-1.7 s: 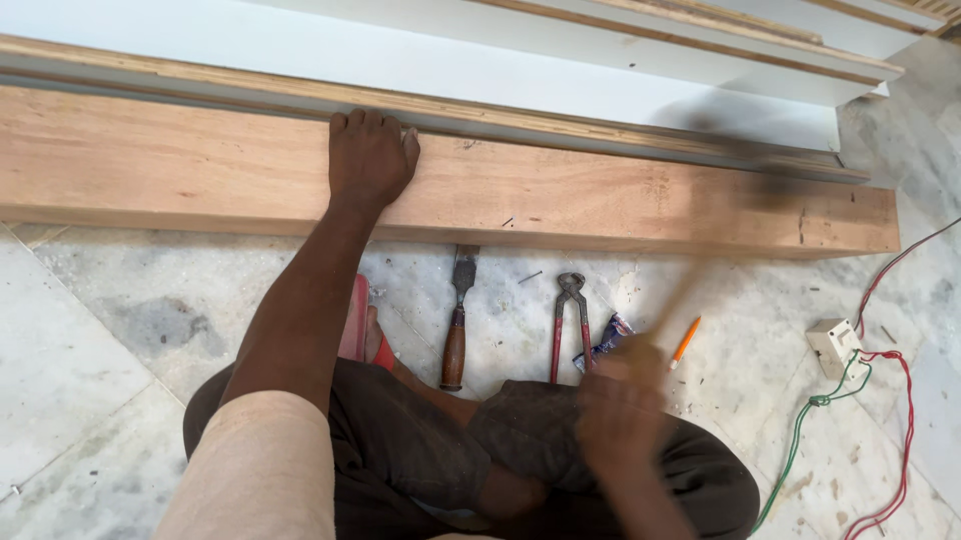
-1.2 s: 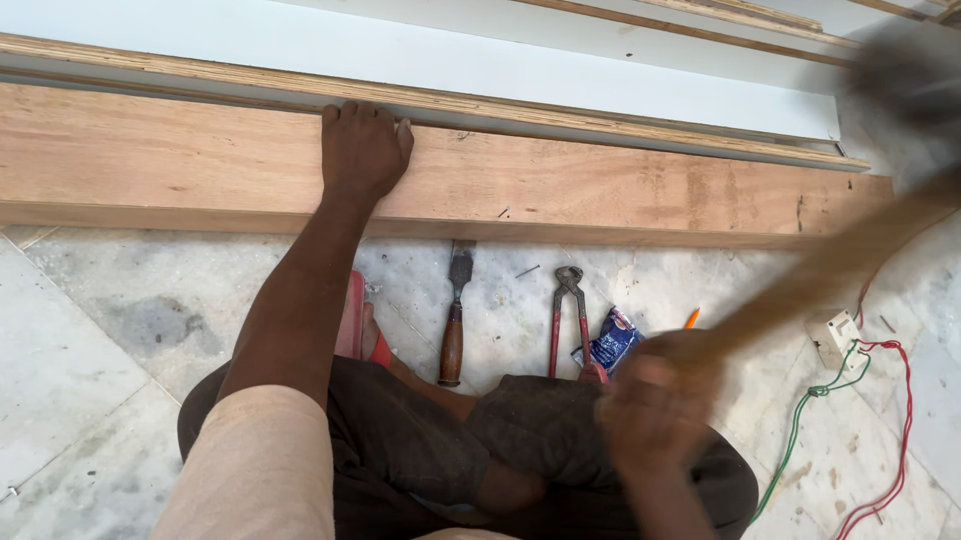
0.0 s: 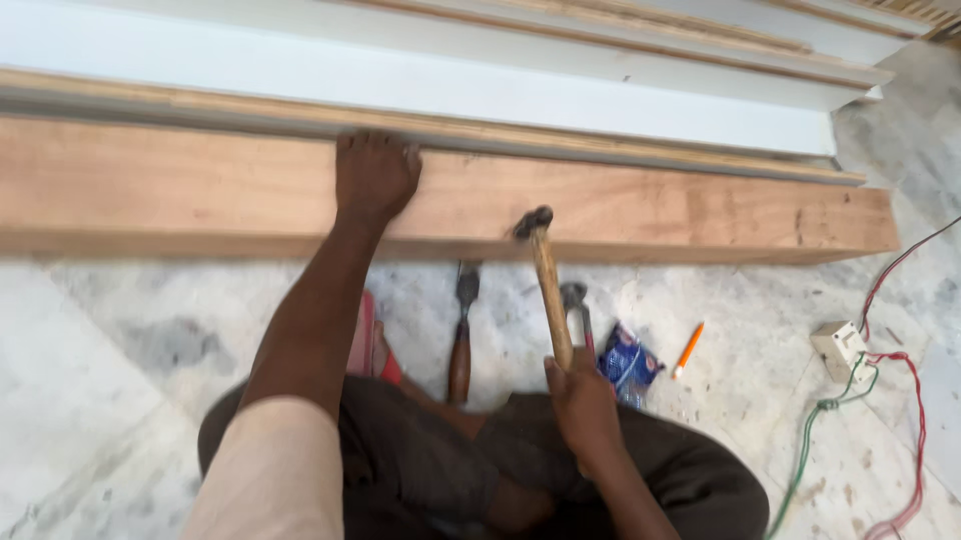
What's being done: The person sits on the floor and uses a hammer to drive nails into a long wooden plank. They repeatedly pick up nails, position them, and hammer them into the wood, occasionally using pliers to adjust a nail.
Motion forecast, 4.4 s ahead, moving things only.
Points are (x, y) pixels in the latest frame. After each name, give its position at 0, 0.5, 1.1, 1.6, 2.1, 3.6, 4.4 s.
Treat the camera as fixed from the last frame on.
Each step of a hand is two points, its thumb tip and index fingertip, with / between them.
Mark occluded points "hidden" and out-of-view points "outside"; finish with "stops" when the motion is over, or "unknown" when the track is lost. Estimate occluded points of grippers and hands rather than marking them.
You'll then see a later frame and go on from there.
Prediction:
ball-peen hammer with wooden handle: (553, 307) (547, 306) (540, 315) (542, 311) (546, 315) (651, 332) (569, 254)
long plywood plank: (451, 199) (454, 201) (454, 205) (450, 203) (456, 205) (469, 210) (459, 218)
left hand: (416, 152)/(398, 160) (421, 150)/(403, 160) (421, 149)/(402, 156) (415, 149)/(398, 162) (417, 153)/(401, 166) (420, 163)/(391, 166) (432, 167)/(402, 173)
right hand: (547, 354)/(564, 357) (556, 362)/(573, 354) (543, 367)/(560, 371) (538, 363)/(554, 360) (539, 363)/(556, 370) (638, 340)/(616, 343) (497, 191)/(495, 201)

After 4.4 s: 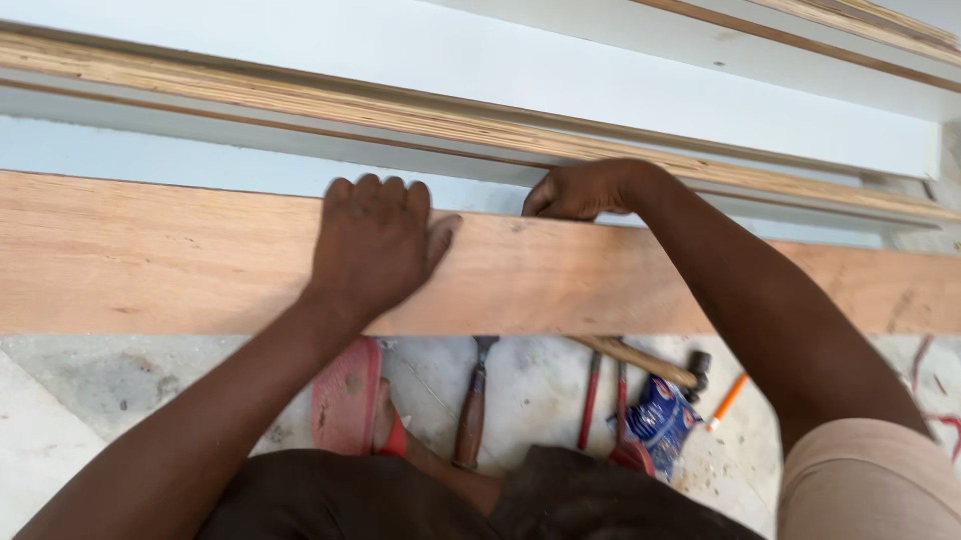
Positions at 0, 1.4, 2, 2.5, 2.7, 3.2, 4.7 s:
long plywood plank: (480, 273) (486, 261) (513, 261) (537, 258) (583, 244) (584, 241) (506, 225)
chisel with brown wooden handle: (476, 390) (476, 390) (476, 390) (476, 390) (476, 390) (476, 390) (550, 352)
left hand: (453, 221)/(410, 221) (439, 205)/(392, 212) (256, 161)/(200, 173) (341, 184)/(288, 206) (357, 170)/(311, 187) (351, 167)/(305, 181) (369, 148)/(318, 169)
right hand: (532, 229)/(526, 235) (548, 209)/(554, 212) (559, 204)/(590, 241) (611, 195)/(626, 209) (706, 237)/(744, 226) (678, 301)/(694, 283) (514, 366)/(542, 342)

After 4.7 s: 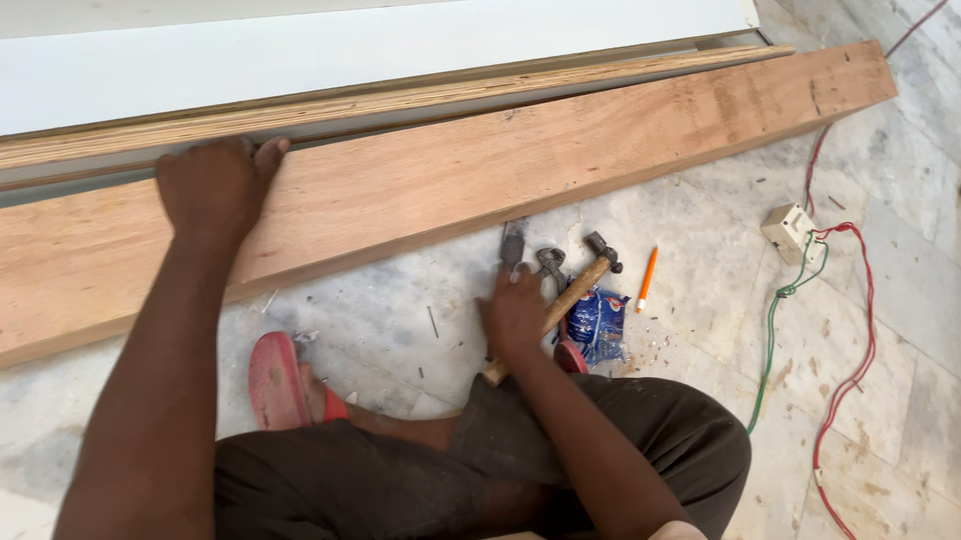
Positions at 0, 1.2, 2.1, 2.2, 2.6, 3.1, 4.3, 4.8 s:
long plywood plank: (428, 180) (415, 191) (362, 193) (306, 214) (209, 238) (169, 265) (119, 243) (191, 238)
chisel with brown wooden handle: (508, 282) (454, 324) (416, 351) stops
left hand: (284, 144)/(245, 180) (294, 166)/(252, 163) (401, 243)/(372, 152) (406, 244)/(371, 154) (332, 271)/(301, 205) outside outside outside
right hand: (482, 307)/(498, 277) (450, 352)/(459, 322) (462, 251)/(466, 235) (434, 183)/(428, 167) (344, 141)/(368, 135) (362, 143)/(398, 151) (355, 124)/(408, 157) (360, 126)/(395, 132)

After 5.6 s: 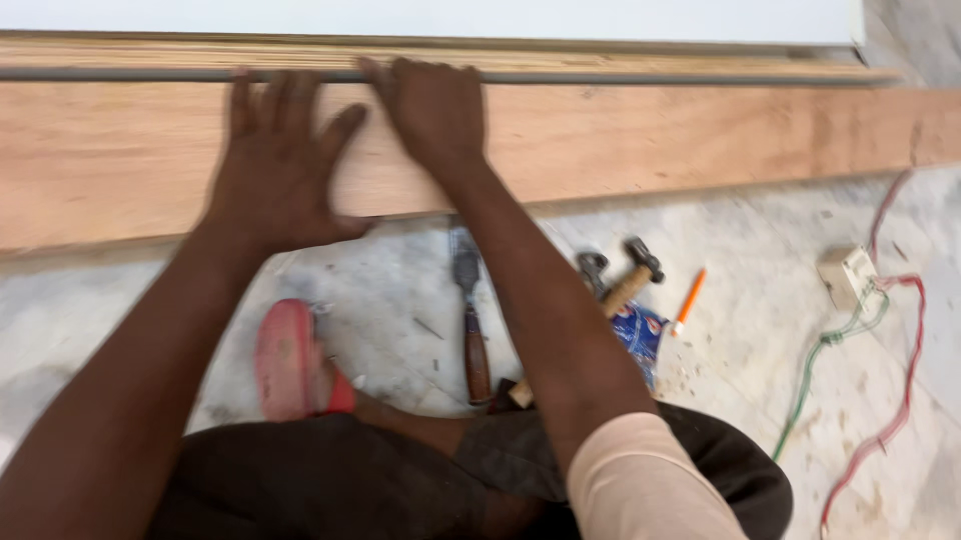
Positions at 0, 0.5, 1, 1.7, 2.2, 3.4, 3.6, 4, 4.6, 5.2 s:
ball-peen hammer with wooden handle: (608, 307) (608, 307) (608, 307) (608, 307) (608, 307) (608, 307) (608, 307) (608, 307) (608, 307) (589, 329)
long plywood plank: (451, 150) (501, 144) (491, 144) (434, 150) (486, 154) (452, 154) (448, 152) (454, 154) (474, 159) (474, 159)
small steel nail: (428, 327) (428, 327) (428, 327) (417, 328) (438, 313) (505, 173) (501, 176) (475, 169) (474, 173) (480, 182)
left hand: (374, 225)/(354, 109) (362, 215)/(350, 126) (363, 210)/(348, 115) (359, 216)/(346, 111) (389, 216)/(385, 112) (376, 213)/(385, 128) (377, 221)/(398, 140) (379, 235)/(401, 156) (468, 190)/(462, 174) (479, 194)/(474, 187)
right hand: (364, 68)/(402, 91) (533, 93)/(547, 78) (512, 187)/(499, 199) (423, 335)/(433, 330) (448, 326)/(445, 316) (522, 173)/(523, 171) (512, 169)/(512, 159) (488, 153)/(485, 148) (490, 159)/(481, 150) (592, 297)/(633, 291)

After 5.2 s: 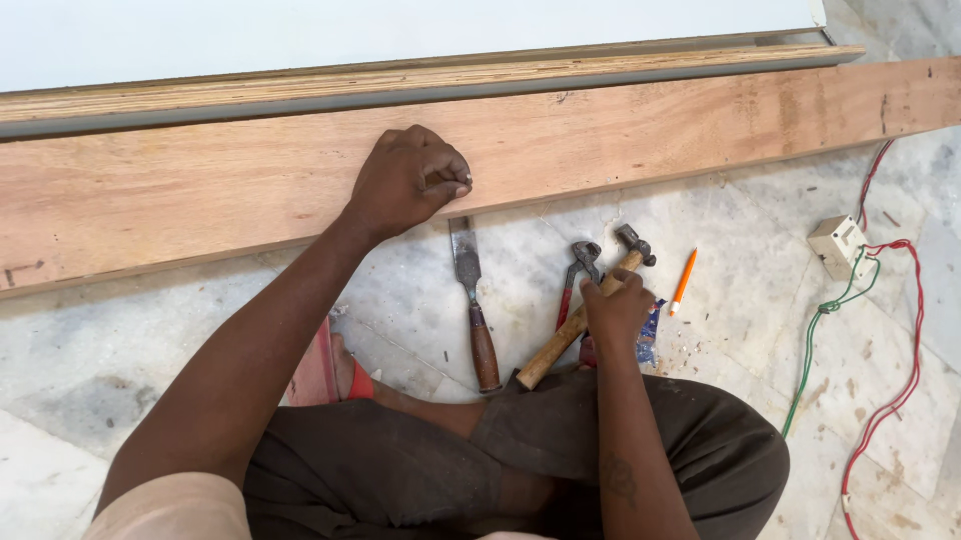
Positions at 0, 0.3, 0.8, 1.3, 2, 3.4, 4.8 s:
ball-peen hammer with wooden handle: (586, 310) (586, 312) (588, 301) (603, 295) (617, 285) (546, 291) (526, 298)
right hand: (586, 280)/(625, 271) (579, 288)/(629, 282) (573, 293)/(610, 278) (595, 279)/(595, 283) (586, 300)/(595, 290) (533, 357)/(533, 342) (521, 354)/(529, 339)

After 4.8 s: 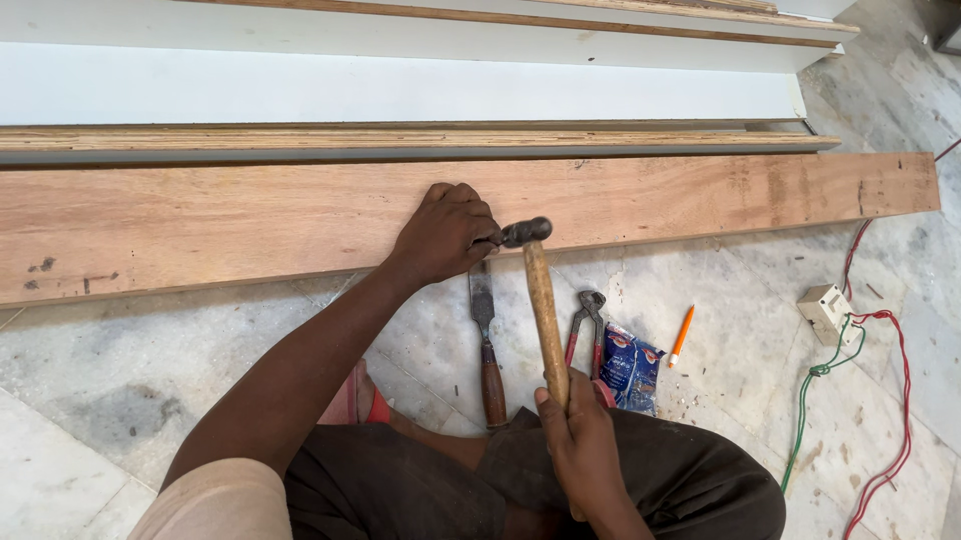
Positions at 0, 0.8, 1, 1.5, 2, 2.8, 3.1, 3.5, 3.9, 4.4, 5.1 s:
ball-peen hammer with wooden handle: (550, 337) (548, 330) (585, 310) (606, 301) (558, 333) (561, 125) (516, 155) (526, 175) (518, 169) (523, 163) (503, 422)
long plywood plank: (473, 210) (473, 210) (473, 210) (473, 210) (473, 210) (473, 210) (463, 208) (462, 205) (459, 207) (445, 210) (480, 207)
left hand: (489, 250)/(489, 244) (493, 247)/(489, 243) (492, 246)/(488, 243) (492, 245)/(488, 242) (489, 246)/(487, 245) (462, 237)/(479, 212) (464, 254)/(460, 200) (435, 255)/(432, 187) (419, 265)/(420, 184) (413, 268)/(423, 189) (424, 268)/(430, 186)
right hand: (541, 389)/(548, 377) (549, 377)/(555, 372) (572, 381)/(572, 378) (577, 375)/(578, 372) (548, 368)/(557, 387) (542, 205)/(567, 178) (514, 214)/(541, 182) (516, 212)/(541, 186) (517, 215)/(539, 189) (518, 226)/(532, 209) (500, 435)/(493, 442)

